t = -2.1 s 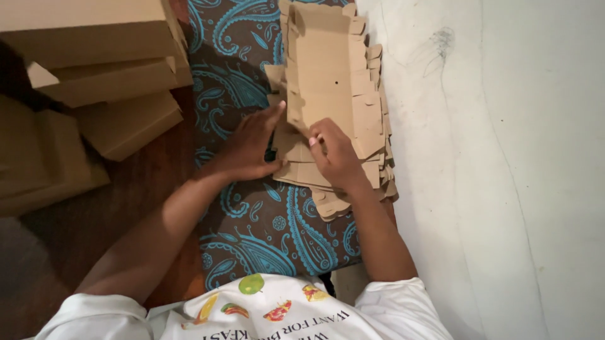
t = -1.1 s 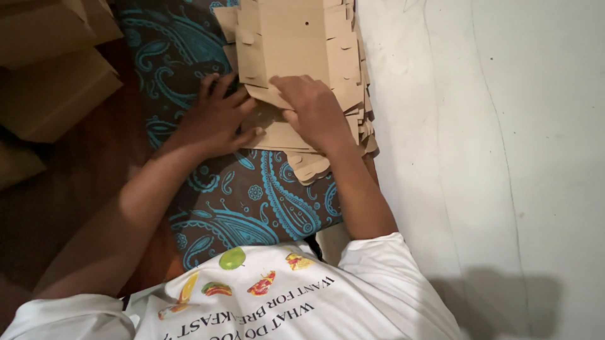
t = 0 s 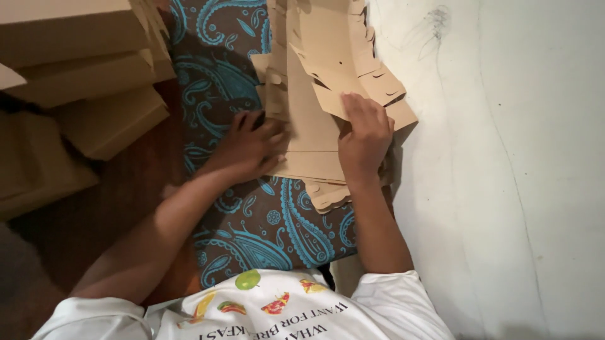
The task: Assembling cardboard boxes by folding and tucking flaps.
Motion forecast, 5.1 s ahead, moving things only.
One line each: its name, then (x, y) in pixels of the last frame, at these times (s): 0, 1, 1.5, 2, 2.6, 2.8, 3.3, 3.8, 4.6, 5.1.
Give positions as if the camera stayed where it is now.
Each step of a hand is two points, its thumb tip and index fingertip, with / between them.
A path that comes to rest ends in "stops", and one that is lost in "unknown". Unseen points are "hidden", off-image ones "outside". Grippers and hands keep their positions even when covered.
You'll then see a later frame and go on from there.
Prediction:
brown die-cut cardboard box blank: (336, 59) (341, 60) (347, 63) (349, 64) (351, 154) (291, 173) (247, 171) (239, 179) (242, 185) (244, 188)
left hand: (281, 158)/(286, 135) (282, 159)/(283, 138) (282, 159)/(283, 137) (282, 159)/(284, 135) (279, 174)/(291, 154) (168, 125)/(209, 136) (205, 144)/(209, 117) (199, 98)/(210, 102) (201, 100)/(205, 99) (207, 108)/(208, 87)
right hand: (353, 111)/(342, 96) (347, 112)/(339, 99) (355, 111)/(345, 91) (362, 121)/(349, 95) (344, 194)/(344, 167) (298, 235)/(275, 220) (287, 169)/(275, 150) (271, 101)/(266, 87) (292, 108)/(266, 96) (270, 118)/(266, 102)

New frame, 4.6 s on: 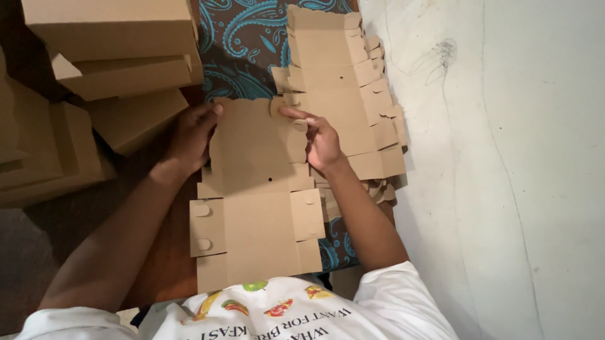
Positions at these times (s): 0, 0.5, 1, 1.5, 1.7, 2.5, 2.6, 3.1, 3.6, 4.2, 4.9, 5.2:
brown die-cut cardboard box blank: (255, 189) (257, 192) (255, 190) (249, 187) (254, 183) (262, 173) (262, 173) (257, 168) (259, 159) (262, 151) (265, 141) (269, 135)
left hand: (225, 106)/(228, 106) (230, 114)/(232, 94) (220, 118)/(227, 111) (228, 123)/(233, 100) (232, 127)/(235, 101) (231, 128)/(237, 106) (233, 129)/(239, 106) (226, 117)/(238, 107) (232, 136)/(238, 110) (236, 137)/(232, 93) (232, 127)/(228, 94) (233, 134)/(238, 111)
right hand: (308, 119)/(284, 107) (287, 127)/(285, 113) (295, 139)/(283, 110) (282, 144)/(282, 113) (282, 135)/(290, 106) (284, 126)/(281, 115) (284, 125)/(281, 114) (291, 127)/(287, 111) (308, 114)/(300, 92) (296, 118)/(307, 80) (302, 119)/(321, 82) (307, 114)/(325, 79)

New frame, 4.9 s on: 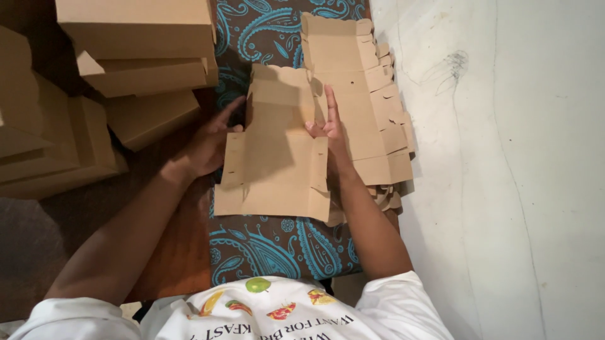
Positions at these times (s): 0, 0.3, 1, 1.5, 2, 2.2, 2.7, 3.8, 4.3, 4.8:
brown die-cut cardboard box blank: (276, 144) (280, 138) (276, 131) (279, 126) (288, 117) (290, 115) (284, 102) (286, 117) (290, 154) (297, 167)
left hand: (244, 129)/(242, 96) (245, 136)/(251, 114) (249, 129)/(252, 124) (250, 135)/(254, 136) (243, 131)/(256, 127) (248, 150)/(261, 127) (249, 142)/(253, 115) (250, 152)/(256, 149) (243, 194)/(243, 198) (246, 250)/(257, 250)
right hand: (313, 123)/(334, 88) (318, 119)/(337, 85) (314, 127)/(330, 90) (314, 123)/(334, 89) (321, 119)/(343, 86) (321, 118)/(343, 87) (322, 126)/(342, 91) (344, 133)/(343, 88) (371, 114)/(354, 91) (327, 120)/(373, 87)

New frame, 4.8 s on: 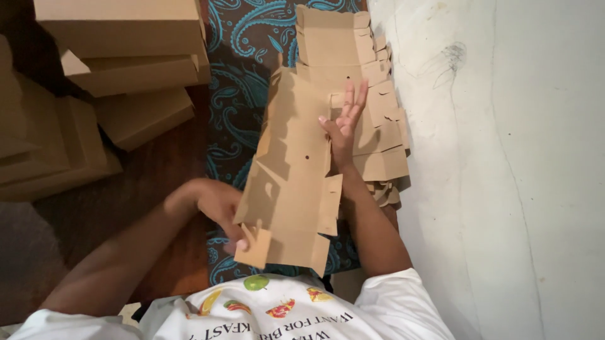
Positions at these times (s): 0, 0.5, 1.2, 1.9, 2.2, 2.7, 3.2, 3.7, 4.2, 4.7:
brown die-cut cardboard box blank: (291, 165) (292, 157) (287, 180) (273, 178) (278, 183) (269, 187) (269, 189) (267, 190) (268, 179) (279, 163)
left hand: (241, 250)/(253, 250) (231, 187)/(272, 149) (239, 95)/(252, 108) (248, 93)/(250, 100) (257, 105)/(260, 100) (257, 111)/(258, 104) (261, 110)/(258, 105) (255, 119)/(263, 107) (249, 112)/(263, 101) (246, 100)/(254, 92)
right hand: (321, 116)/(368, 82) (320, 126)/(364, 80) (303, 127)/(331, 88) (308, 114)/(298, 95) (302, 116)/(309, 100) (308, 127)/(298, 102) (304, 116)/(299, 108) (300, 124)/(291, 116) (297, 123)/(289, 114) (305, 121)/(298, 108)

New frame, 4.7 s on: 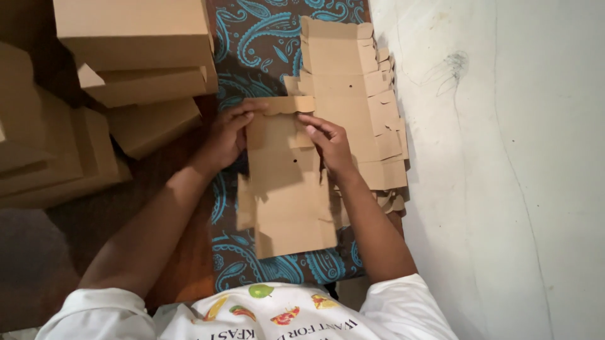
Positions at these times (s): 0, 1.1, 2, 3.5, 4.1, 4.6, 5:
brown die-cut cardboard box blank: (284, 172) (276, 172) (277, 148) (282, 145) (276, 130) (282, 134) (283, 129)
left hand: (252, 110)/(259, 102) (250, 110)/(256, 104) (258, 128)/(267, 101) (263, 128)/(272, 105) (253, 117)/(259, 108) (246, 104)/(245, 106) (262, 129)/(259, 127)
right hand: (309, 131)/(302, 118) (301, 142)/(304, 107) (313, 146)/(321, 94) (313, 142)/(330, 91) (314, 131)/(327, 94) (307, 128)/(308, 115) (303, 131)/(303, 122)

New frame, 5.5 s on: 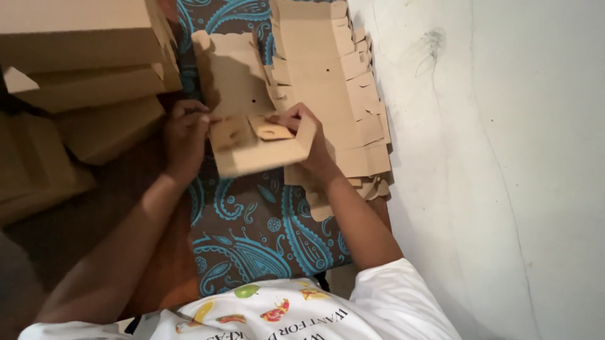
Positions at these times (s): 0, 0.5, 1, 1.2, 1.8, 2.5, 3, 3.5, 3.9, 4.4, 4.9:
brown die-cut cardboard box blank: (246, 109) (247, 108) (234, 110) (230, 103) (226, 99) (228, 106) (226, 104) (228, 98) (228, 107) (235, 113) (236, 124)
left hand: (208, 119)/(214, 123) (224, 118)/(222, 122) (200, 150)/(208, 142) (194, 148)/(200, 146) (215, 155)/(218, 148) (217, 149)/(213, 143) (220, 169)/(216, 147) (208, 148)/(217, 137) (218, 149)/(225, 137) (212, 144)/(214, 140) (210, 137)/(199, 156)
right hand: (277, 130)/(271, 119) (264, 143)/(258, 131) (260, 141)/(261, 124) (271, 137)/(271, 116) (256, 152)/(258, 151) (251, 150)/(255, 139) (247, 164)/(255, 145) (251, 151)/(252, 134) (251, 151)/(263, 101) (262, 141)/(267, 119) (264, 139)/(264, 124)

